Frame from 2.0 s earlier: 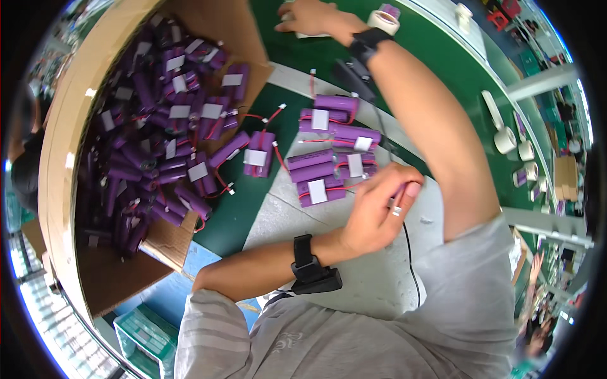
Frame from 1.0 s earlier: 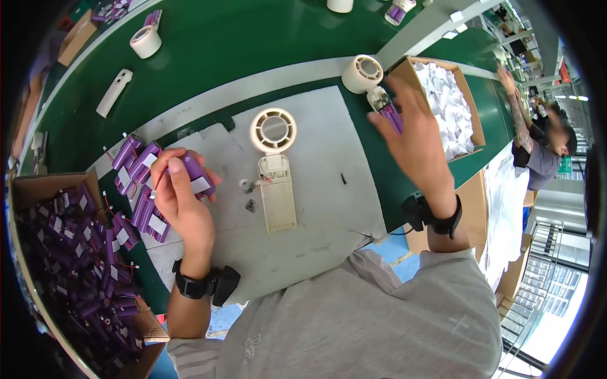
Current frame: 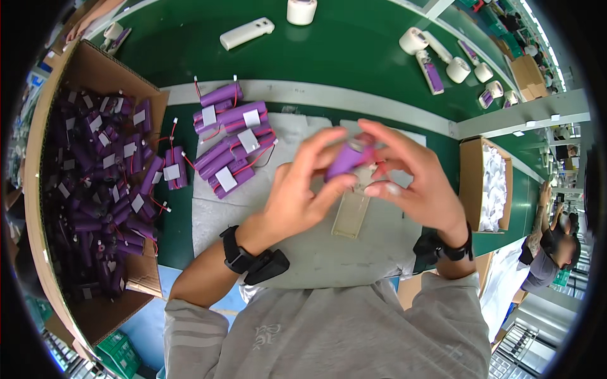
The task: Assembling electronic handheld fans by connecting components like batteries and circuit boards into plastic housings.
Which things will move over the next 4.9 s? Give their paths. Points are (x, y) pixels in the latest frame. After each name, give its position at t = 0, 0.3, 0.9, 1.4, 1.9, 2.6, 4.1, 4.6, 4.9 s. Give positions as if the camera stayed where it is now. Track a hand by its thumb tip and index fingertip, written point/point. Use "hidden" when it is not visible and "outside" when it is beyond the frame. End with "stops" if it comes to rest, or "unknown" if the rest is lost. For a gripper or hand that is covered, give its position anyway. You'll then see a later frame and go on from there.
cream handheld fan with open housing: (355, 197) (355, 197) (363, 168) (362, 173) (358, 168) (356, 174) stops
purple battery pack with wire lead: (349, 159) (387, 185) (394, 191) (388, 192) (380, 194) (382, 205) hidden (376, 217) (374, 215)
left hand: (348, 173)/(340, 133) (369, 206)/(374, 170) (351, 195)/(353, 179) (354, 188)/(354, 177) (343, 190)/(359, 186) (358, 201)/(356, 192) (339, 197)/(355, 171) (336, 188)/(355, 171) (339, 187)/(362, 166)
right hand: (376, 167)/(368, 130) (409, 160)/(386, 152) (370, 186)/(375, 173) (369, 190)/(369, 181) (362, 190)/(363, 183) (367, 189)/(357, 169) unknown

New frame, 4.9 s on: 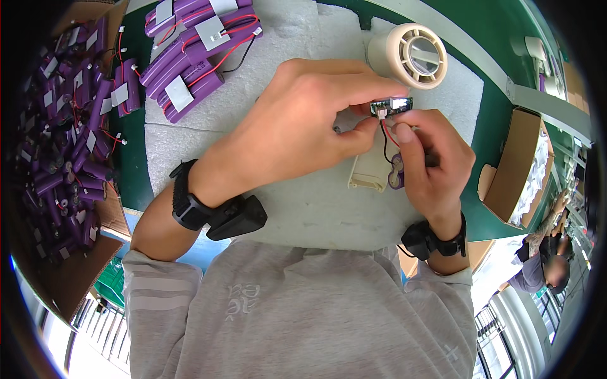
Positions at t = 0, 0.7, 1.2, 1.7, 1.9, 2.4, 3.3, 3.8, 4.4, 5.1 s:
cream handheld fan with open housing: (392, 106) (393, 106) (393, 110) (392, 109) (393, 111) (393, 110) (394, 109) (395, 109) (394, 112) (377, 93)
purple battery pack with wire lead: (402, 171) (404, 166) (403, 169) (404, 168) (405, 168) (407, 167) (410, 164) (409, 164) (410, 169) (414, 140)
left hand: (359, 117)/(402, 94) (367, 114)/(396, 97) (366, 117)/(393, 107) (364, 128)/(395, 103) (367, 131)/(396, 107) (367, 128)/(386, 108) (363, 126)/(385, 106) (363, 125)/(390, 103) (357, 114)/(399, 116) (350, 97)/(385, 88)
right hand: (386, 135)/(391, 121) (391, 125)/(410, 94) (399, 126)/(410, 98) (398, 124)/(411, 104) (398, 124)/(411, 107) (404, 128)/(409, 115) (402, 131)/(407, 114) (404, 129)/(410, 110) (403, 129)/(413, 115) (422, 127)/(435, 107)

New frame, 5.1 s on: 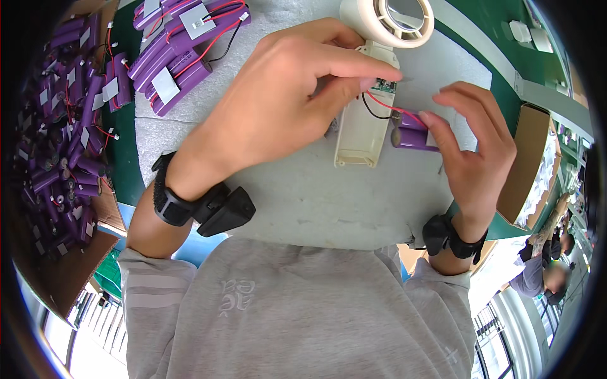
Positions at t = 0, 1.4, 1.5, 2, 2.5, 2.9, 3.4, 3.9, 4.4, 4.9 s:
cream handheld fan with open housing: (376, 81) (371, 75) (367, 71) (367, 72) (374, 73) (371, 76) (373, 75) (378, 76) (382, 74) (384, 75)
purple battery pack with wire lead: (417, 133) (420, 134) (418, 130) (418, 131) (425, 127) (413, 162) (419, 181) (407, 189) (369, 167) (364, 151)
left hand: (346, 85)/(385, 75) (348, 104)/(388, 80) (348, 103)/(388, 79) (350, 102)/(387, 79) (360, 97)/(391, 77) (353, 99)/(386, 76) (342, 100)/(386, 77) (351, 104)/(389, 78) (356, 94)/(386, 76) (363, 91)/(390, 76)
right hand: (425, 119)/(440, 97) (430, 149)/(436, 143) (429, 147)/(435, 142) (428, 147)/(435, 140) (538, 173)/(549, 158) (401, 169)/(406, 106) (428, 240)/(408, 132) (402, 222)/(415, 138) (378, 194)/(375, 141) (369, 176)/(370, 125)

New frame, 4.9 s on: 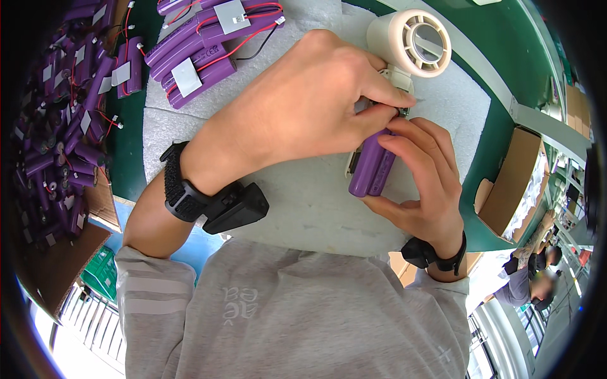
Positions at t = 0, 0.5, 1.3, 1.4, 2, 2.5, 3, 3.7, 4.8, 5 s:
purple battery pack with wire lead: (373, 163) (374, 155) (378, 147) (378, 145) (375, 142) (374, 139) hidden hidden hidden hidden
left hand: (379, 108)/(405, 96) (377, 108)/(403, 98) (370, 116)/(399, 95) (367, 121)/(398, 96) (362, 132)/(392, 94) (363, 132)/(394, 96) outside unknown
right hand: (372, 186)/(383, 140) (369, 180)/(384, 149) (368, 175)/(401, 164) (370, 172)/(406, 161) (364, 175)/(395, 133) (363, 172)/(385, 113) (457, 41)/(484, 16) outside unknown

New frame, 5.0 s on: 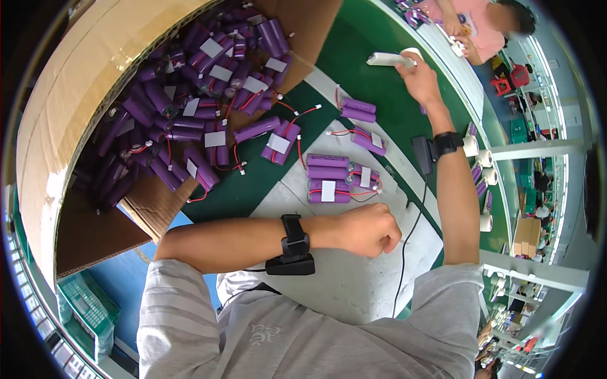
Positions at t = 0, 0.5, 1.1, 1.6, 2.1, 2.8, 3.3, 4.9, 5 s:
purple battery pack with white adhesive pad: (423, 107) (414, 147) (418, 182) (420, 218) (416, 180) (422, 188) (425, 193) (423, 188) (424, 188)
purple battery pack with wire lead: (358, 110) (356, 111) (338, 100) (321, 95) stops
white handheld fan housing: (395, 59) (404, 74) (404, 74) (404, 74) (404, 74) (404, 74) hidden hidden hidden
left hand: (374, 240)/(383, 249) (371, 239)/(381, 249) (369, 236)/(377, 247) (400, 227)/(404, 207) (419, 175)/(416, 172) (423, 184)/(422, 178) (427, 190)/(426, 183) (424, 184)/(422, 179) (424, 184)/(422, 179)
right hand: (392, 68)/(398, 59) (367, 114)/(368, 99) (340, 109)/(345, 92) (430, 170)/(423, 153) (426, 180)/(429, 180) (418, 197)/(407, 209) (419, 204)/(410, 213) (419, 197)/(408, 209) (419, 198)/(409, 209)

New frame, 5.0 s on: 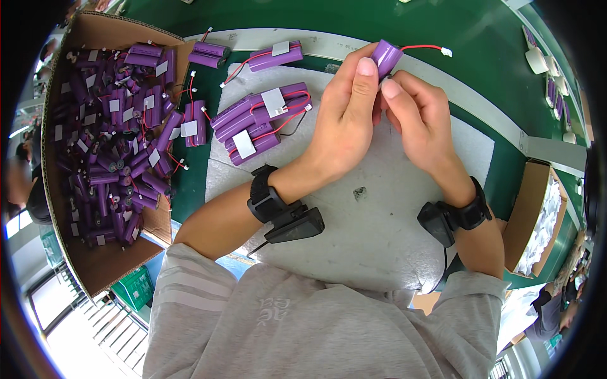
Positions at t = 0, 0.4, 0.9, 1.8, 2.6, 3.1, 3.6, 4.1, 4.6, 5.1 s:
purple battery pack with white adhesive pad: (382, 63) (386, 64) (388, 66) (376, 68) (377, 70) (372, 70) (363, 66) (359, 66) (364, 67) (368, 66)
left hand: (367, 58)/(388, 53) (376, 61)/(391, 55) (376, 62)/(390, 56) (398, 82)/(386, 55) (406, 92)/(391, 59) (397, 93)/(386, 56) (382, 91)/(378, 56) (372, 79)/(370, 56) (374, 74)/(377, 64) (378, 72)/(383, 65)
right hand: (387, 83)/(388, 107) (389, 83)/(384, 104) (393, 89)/(393, 109) (403, 75)/(399, 97) (424, 57)/(402, 75) (400, 70)/(393, 76) (393, 71)/(382, 71) (385, 73)/(374, 77) (389, 77)/(378, 78) (392, 78)/(381, 76)

